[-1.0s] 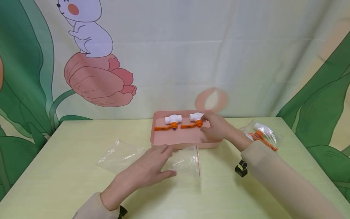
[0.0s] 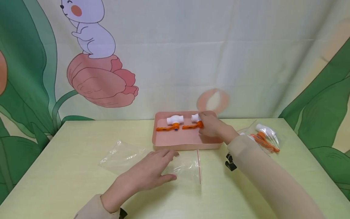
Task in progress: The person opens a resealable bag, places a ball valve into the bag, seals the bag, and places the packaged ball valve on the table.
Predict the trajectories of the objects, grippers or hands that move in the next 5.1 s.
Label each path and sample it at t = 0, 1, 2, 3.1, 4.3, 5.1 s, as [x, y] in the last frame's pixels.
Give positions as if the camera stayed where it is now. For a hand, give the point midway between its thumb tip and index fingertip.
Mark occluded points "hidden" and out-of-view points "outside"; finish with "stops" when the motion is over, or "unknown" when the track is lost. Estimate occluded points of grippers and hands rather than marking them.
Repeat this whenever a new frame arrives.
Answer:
white ball valve with orange handle: [197, 121] [200, 122] [199, 122] [206, 123] [211, 135] [206, 142]
clear resealable bag with red strip: [179, 166] [177, 168] [177, 169] [175, 164] [170, 156] [171, 155]
left hand: [174, 159] [172, 160] [171, 161] [169, 157] [164, 151] [165, 150]
right hand: [193, 122] [196, 121] [198, 120] [204, 120] [210, 130] [206, 136]

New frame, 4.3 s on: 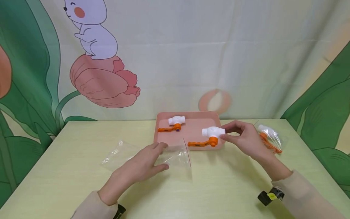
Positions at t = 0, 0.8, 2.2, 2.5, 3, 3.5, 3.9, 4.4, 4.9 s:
white ball valve with orange handle: [213, 136] [208, 142] [198, 148] [197, 150] [195, 151] [193, 154] [190, 155] stops
clear resealable bag with red strip: [172, 157] [172, 156] [176, 154] [176, 155] [177, 156] [179, 157] [180, 158] [183, 159] [183, 159]
left hand: [165, 151] [166, 151] [176, 151] [179, 151] [181, 151] [182, 152] [184, 153] stops
right hand: [212, 131] [208, 136] [200, 142] [199, 144] [197, 145] [195, 146] [192, 148] [190, 149] [191, 144]

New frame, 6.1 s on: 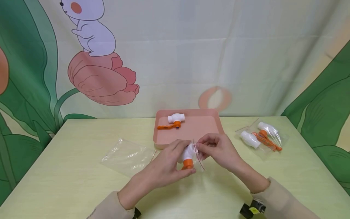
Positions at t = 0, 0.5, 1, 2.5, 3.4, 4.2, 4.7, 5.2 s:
white ball valve with orange handle: [188, 156] [187, 158] [187, 159] [181, 159] [181, 161] [191, 161] stops
clear resealable bag with red strip: [186, 159] [186, 160] [186, 161] [185, 162] [182, 163] [192, 163] [193, 162] [193, 160]
left hand: [188, 151] [187, 149] [185, 142] [177, 138] [172, 138] [175, 141] [175, 145] [175, 145]
right hand: [190, 143] [189, 140] [190, 140] [185, 142] [193, 151] [196, 147] [196, 146] [198, 144]

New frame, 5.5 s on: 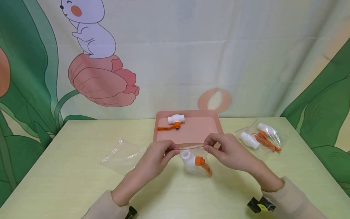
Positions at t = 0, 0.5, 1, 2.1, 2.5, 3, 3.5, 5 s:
left hand: [175, 148] [177, 149] [178, 148] [181, 150] [181, 152] stops
right hand: [198, 145] [196, 148] [195, 148] [192, 149] [191, 150] [191, 151] [189, 151] [192, 150]

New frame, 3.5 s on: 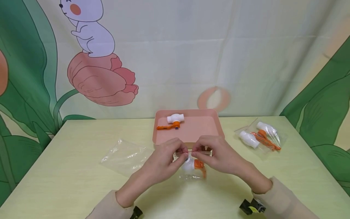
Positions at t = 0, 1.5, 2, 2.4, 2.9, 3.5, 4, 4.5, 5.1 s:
right hand: [188, 150] [191, 149] [188, 151] [190, 152] [191, 152] [192, 152] [195, 148] [200, 144] [193, 150]

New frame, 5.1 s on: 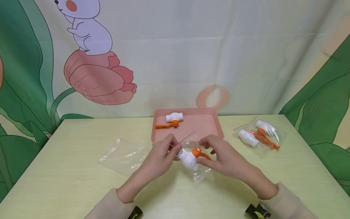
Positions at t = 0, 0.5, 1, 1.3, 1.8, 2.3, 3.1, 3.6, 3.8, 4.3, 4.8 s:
white ball valve with orange handle: [191, 158] [192, 151] [194, 153] [195, 153] [204, 154] [218, 153] [246, 158] [251, 156] [254, 156] [256, 154] [255, 154]
clear resealable bag with red strip: [194, 158] [192, 149] [193, 150] [194, 151] [203, 152] [217, 151] [244, 156] [249, 154] [252, 154] [255, 152] [254, 152]
clear resealable bag with red strip: [126, 156] [126, 156] [126, 156] [126, 156] [126, 156] [126, 156] [126, 156] [126, 156] [126, 156] [131, 161] [132, 164]
left hand: [176, 144] [174, 142] [176, 142] [178, 143] [176, 146] [165, 150] [152, 150] [144, 151] [140, 156] [135, 161] [144, 161]
right hand: [192, 149] [187, 147] [189, 147] [190, 148] [199, 149] [213, 149] [236, 154] [241, 152] [242, 151] [245, 149] [242, 149]

